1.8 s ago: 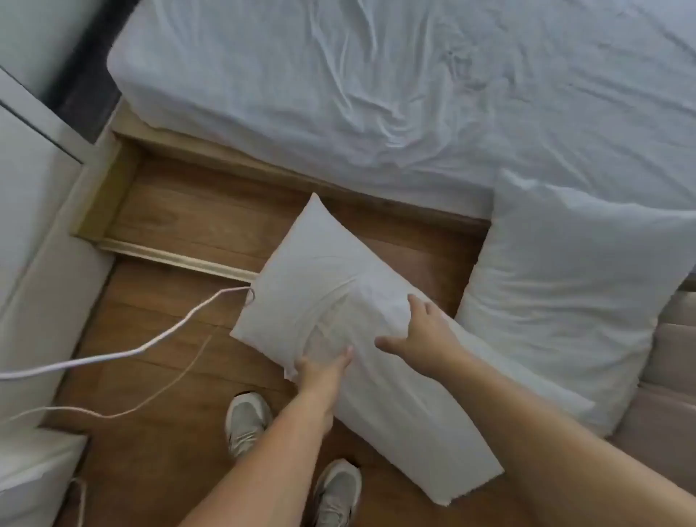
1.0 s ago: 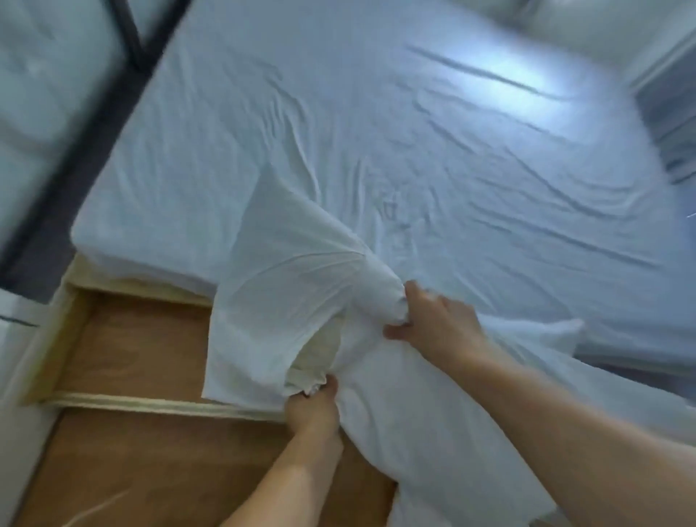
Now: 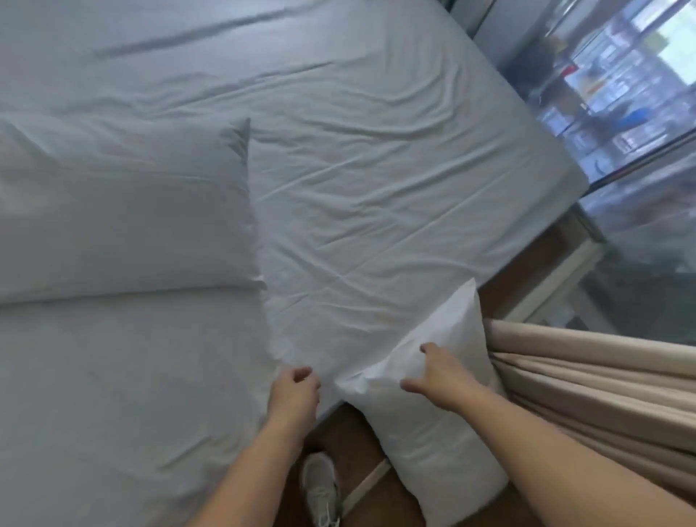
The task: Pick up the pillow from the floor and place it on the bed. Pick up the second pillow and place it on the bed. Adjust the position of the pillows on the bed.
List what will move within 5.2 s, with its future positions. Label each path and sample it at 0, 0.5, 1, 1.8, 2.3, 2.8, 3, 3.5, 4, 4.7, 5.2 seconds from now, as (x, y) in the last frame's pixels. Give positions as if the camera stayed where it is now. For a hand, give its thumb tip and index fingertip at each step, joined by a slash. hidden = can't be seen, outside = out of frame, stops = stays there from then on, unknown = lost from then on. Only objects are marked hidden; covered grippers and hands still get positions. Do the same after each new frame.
white pillow: (435, 413) (432, 389) (426, 378) (75, 125) (95, 112) (95, 112) (95, 112) (4, 51) outside outside outside
left hand: (316, 372)/(317, 370) (444, 383)/(429, 329) (455, 353)/(434, 332) outside unknown
right hand: (397, 380)/(422, 347) (472, 393)/(479, 428) (507, 415)/(501, 415) outside outside (69, 29)/(127, 44) (112, 47)/(184, 68) outside outside outside outside

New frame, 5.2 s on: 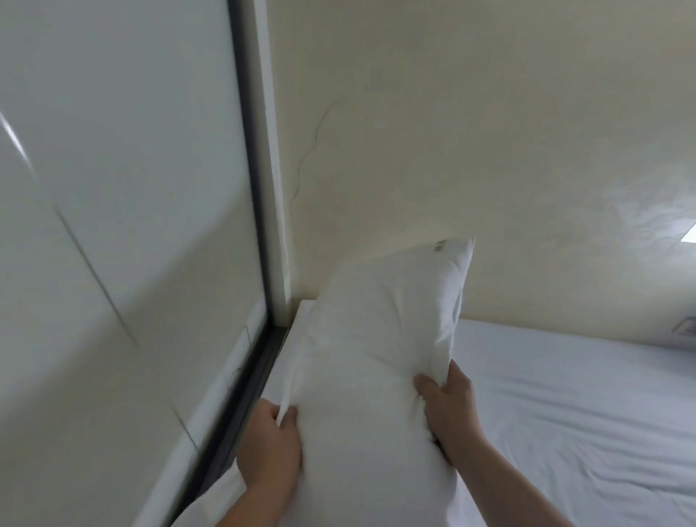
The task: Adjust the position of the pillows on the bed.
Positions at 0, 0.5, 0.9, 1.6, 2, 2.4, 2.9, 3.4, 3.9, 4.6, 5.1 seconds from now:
white pillow: (364, 402) (345, 424) (346, 431) (361, 459) stops
left hand: (289, 405)/(282, 423) (294, 492)/(240, 494) (289, 505)/(246, 508) outside outside outside unknown
right hand: (419, 384)/(414, 363) (413, 496)/(439, 508) outside outside outside outside unknown

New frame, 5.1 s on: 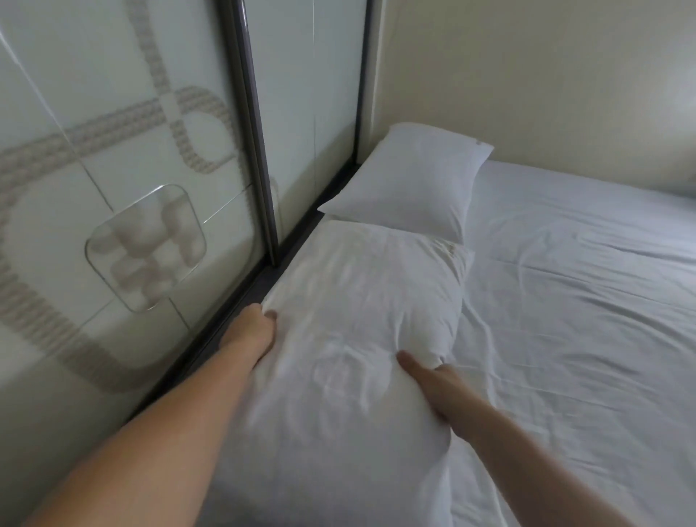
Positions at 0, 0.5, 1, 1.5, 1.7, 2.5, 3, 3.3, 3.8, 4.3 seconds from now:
white pillow: (348, 359) (338, 389) (362, 338) (351, 315) (361, 305) (361, 309) (373, 315) (363, 362) (365, 385) (336, 374)
left hand: (275, 309)/(263, 316) (259, 384)/(214, 396) (417, 274)/(393, 239) (418, 274)/(406, 254) (420, 279)/(407, 259) (423, 280)/(410, 257) (424, 287)/(410, 263) (396, 321)/(381, 293) (403, 351)/(388, 314) (345, 385)/(331, 343)
right hand: (398, 351)/(422, 368) (387, 386)/(413, 385) (475, 267)/(490, 288) (450, 249)/(458, 254) (462, 247)/(466, 253) (449, 270)/(453, 281) (459, 274)/(456, 295) (405, 425)/(401, 443) outside (416, 322)/(436, 297)

